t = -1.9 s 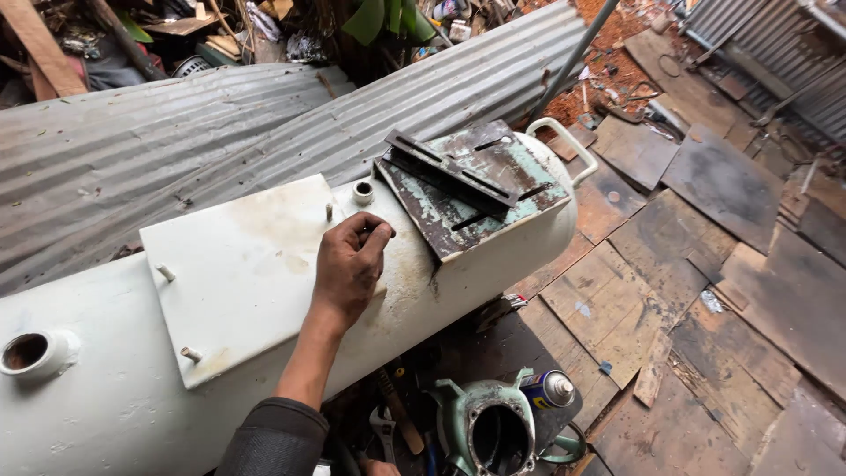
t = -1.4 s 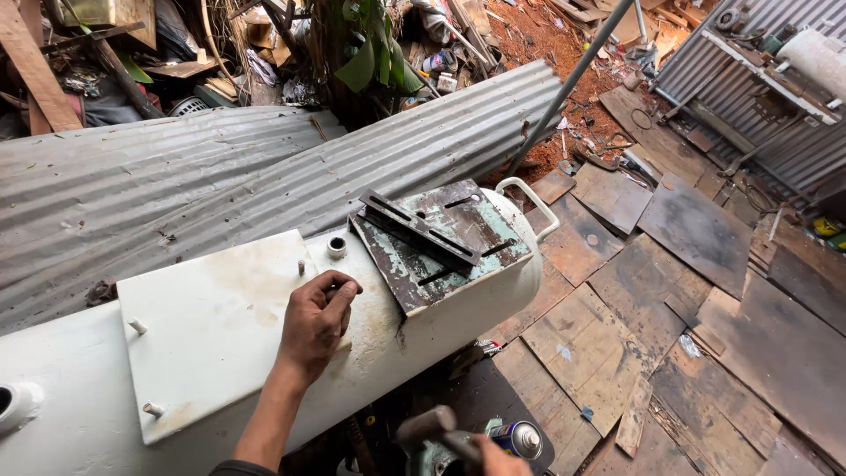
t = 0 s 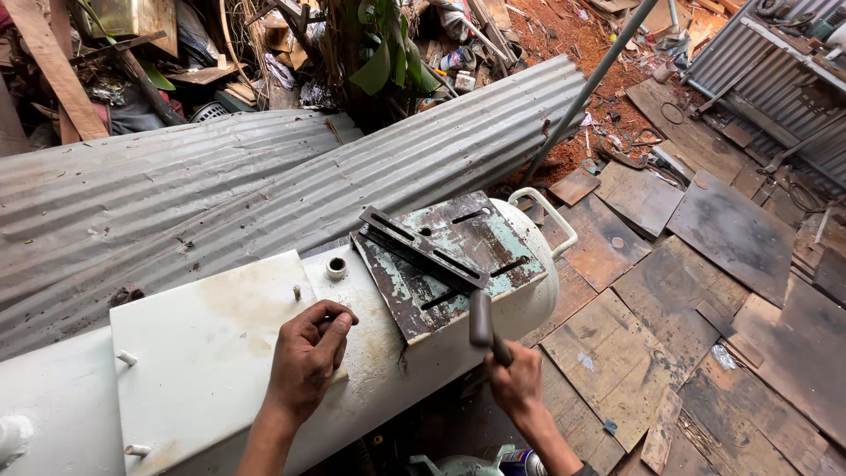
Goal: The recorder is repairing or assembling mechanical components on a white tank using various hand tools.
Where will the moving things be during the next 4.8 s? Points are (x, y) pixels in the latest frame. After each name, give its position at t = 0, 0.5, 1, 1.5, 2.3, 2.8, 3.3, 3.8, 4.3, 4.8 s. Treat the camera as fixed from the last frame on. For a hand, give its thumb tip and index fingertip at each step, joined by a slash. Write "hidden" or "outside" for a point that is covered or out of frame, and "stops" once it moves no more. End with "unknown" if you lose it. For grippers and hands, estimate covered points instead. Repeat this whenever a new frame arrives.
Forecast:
hammer with metal handle: (492, 337) (466, 391) (468, 385) (456, 373) (500, 387) outside outside outside stops
right hand: (488, 360)/(494, 365) (474, 370)/(485, 377) (474, 369)/(474, 363) (472, 367)/(479, 376) (481, 381)/(483, 381) unknown

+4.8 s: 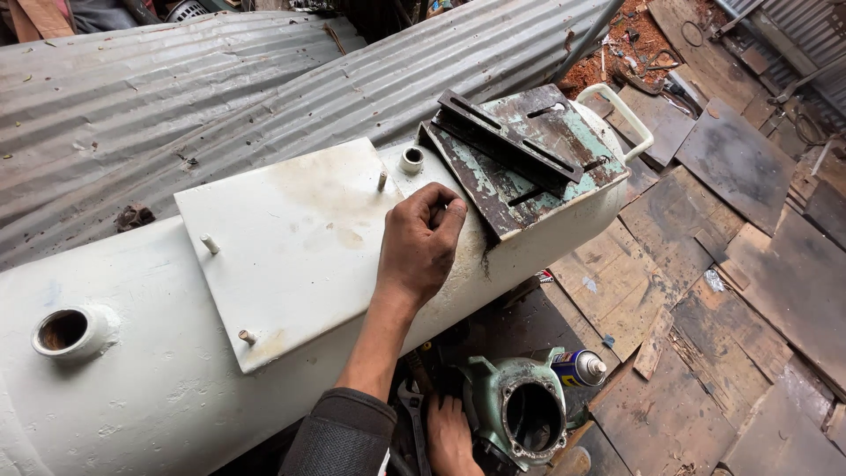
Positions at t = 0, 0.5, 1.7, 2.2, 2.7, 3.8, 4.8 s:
blue-handled screwdriver: (464, 434) (465, 436) (627, 353) (526, 239) (519, 197) (542, 244) (584, 276)
left hand: (460, 203)/(462, 218) (460, 212)/(459, 228) (444, 195)/(453, 212) (455, 185)/(461, 204) (443, 179)/(460, 199) (442, 184)/(464, 209) (462, 185)/(477, 209)
right hand: (438, 420)/(440, 390) (452, 470)/(465, 447) (622, 418)/(634, 389) (520, 296)/(542, 250) (476, 278)/(494, 253) (505, 288)/(542, 254) (564, 313)/(581, 294)

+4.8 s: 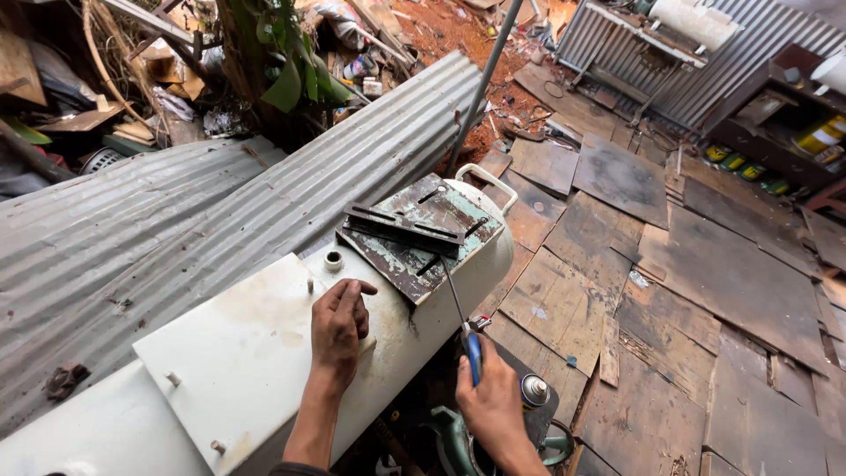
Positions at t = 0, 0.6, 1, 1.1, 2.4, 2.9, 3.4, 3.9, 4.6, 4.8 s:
blue-handled screwdriver: (465, 327) (455, 318) (447, 327) (448, 328) (515, 343) (527, 300) (492, 346) (494, 356) (543, 257) (541, 257)
left hand: (356, 284)/(375, 297) (367, 281)/(382, 290) (372, 289)/(382, 299) (374, 292)/(382, 299) (373, 288)/(373, 295) (373, 288)/(377, 289) (372, 288)/(377, 283) (380, 292)/(380, 292) (372, 286)/(372, 284) (386, 286)/(381, 285)
right hand: (465, 357)/(477, 338) (443, 344)/(447, 349) (422, 368)/(436, 366) (422, 366)/(436, 367) (529, 387)/(524, 358) (542, 322)/(545, 329) (492, 369)/(493, 365) (490, 376)/(492, 369) (557, 261)/(551, 261) (552, 266)/(554, 270)

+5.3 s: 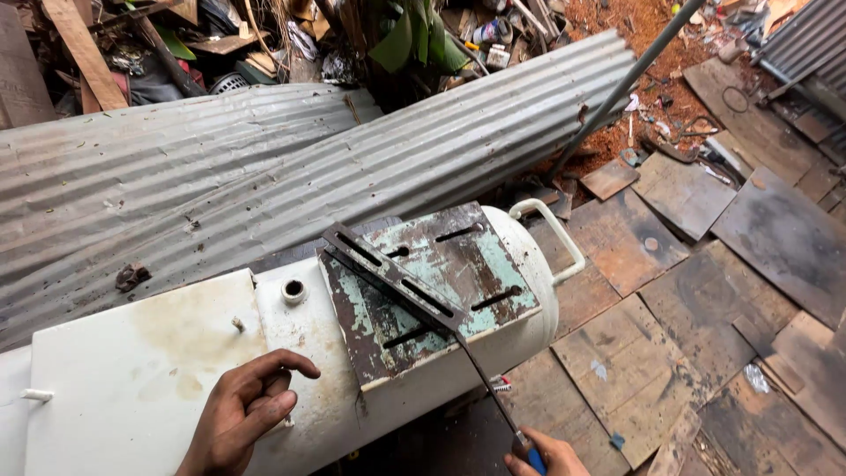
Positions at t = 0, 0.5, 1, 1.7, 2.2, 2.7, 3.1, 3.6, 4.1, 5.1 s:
blue-handled screwdriver: (520, 435) (536, 414) (534, 417) (394, 450) outside outside outside hidden hidden hidden
left hand: (285, 397)/(305, 370) (284, 384)/(299, 372) (276, 410)/(301, 393) (280, 434)/(290, 415) (252, 393)/(269, 379) outside/(211, 473) outside outside outside outside
right hand: (511, 460)/(521, 432) (533, 449)/(546, 449) (524, 440)/(537, 437) (426, 464)/(414, 445) unknown

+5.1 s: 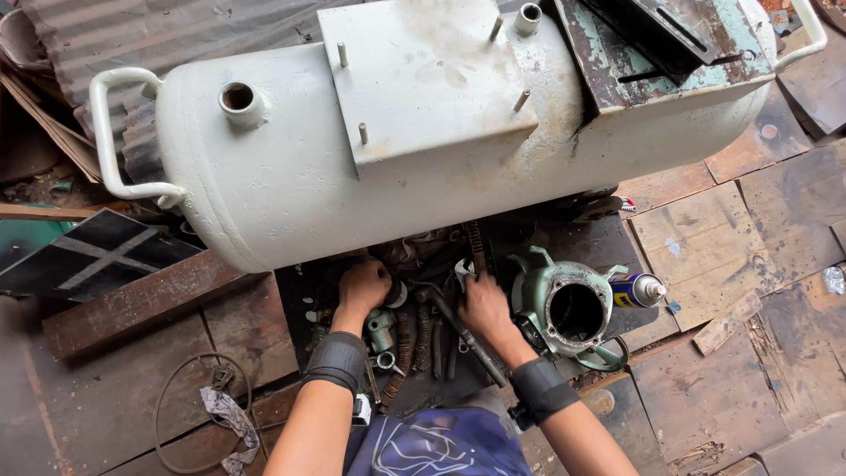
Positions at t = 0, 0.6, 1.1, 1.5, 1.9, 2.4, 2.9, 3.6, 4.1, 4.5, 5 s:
wooden wire brush: (477, 251) (477, 251) (465, 246) (462, 249) (494, 262) (673, 81) (727, 169) (679, 155) (671, 154) (675, 151) (682, 109)
left hand: (385, 276)/(384, 274) (389, 273)/(384, 261) (381, 302)/(385, 286) (399, 299)/(393, 297) (422, 273)/(429, 262) (529, 111)/(534, 84) (545, 121)/(555, 102) stops
right hand: (466, 300)/(470, 282) (435, 304)/(440, 297) (455, 288)/(470, 251) (457, 286)/(471, 263) (501, 286)/(507, 296) (700, 134)/(707, 87) (765, 221)/(753, 173) (702, 211)/(702, 165) (663, 214)/(687, 171) (665, 205)/(694, 160) (684, 162)/(703, 121)

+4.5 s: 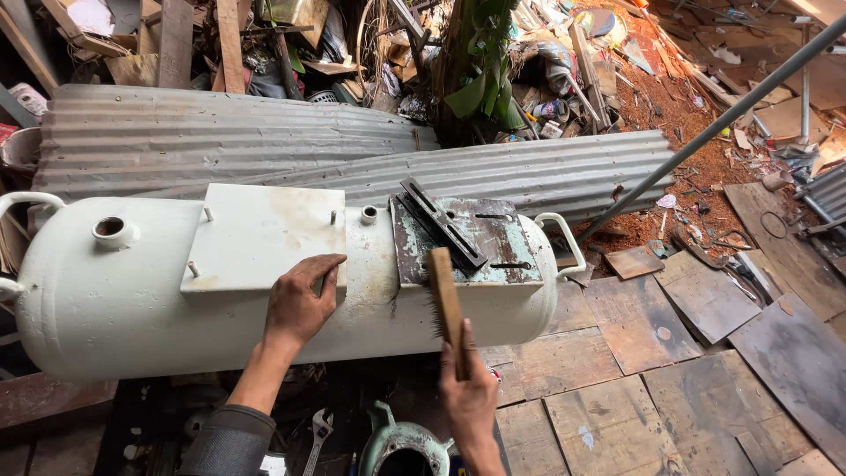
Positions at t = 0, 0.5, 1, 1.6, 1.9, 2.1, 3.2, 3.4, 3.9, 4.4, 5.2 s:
wooden wire brush: (448, 307) (438, 275) (450, 298) (444, 266) (459, 274) (458, 266) (449, 403) (371, 422) (332, 384) (365, 392) (373, 390)
left hand: (335, 270)/(343, 259) (333, 271)/(341, 261) (327, 271)/(336, 260) (323, 271)/(333, 260) (326, 272)/(335, 260) (330, 272)/(339, 261) (323, 294)/(330, 276) (300, 337)/(308, 323) (241, 429)/(251, 423) (242, 432)/(250, 414) (253, 406)/(272, 399)
right hand: (445, 350)/(466, 316) (436, 314)/(456, 286) (447, 334)/(466, 301) (448, 312)/(460, 276) (475, 318)/(473, 278) (481, 310)/(476, 275) (465, 447)/(473, 408) (389, 457)/(394, 427) (322, 446)/(328, 405) (312, 444)/(324, 442) (321, 456)/(341, 450)

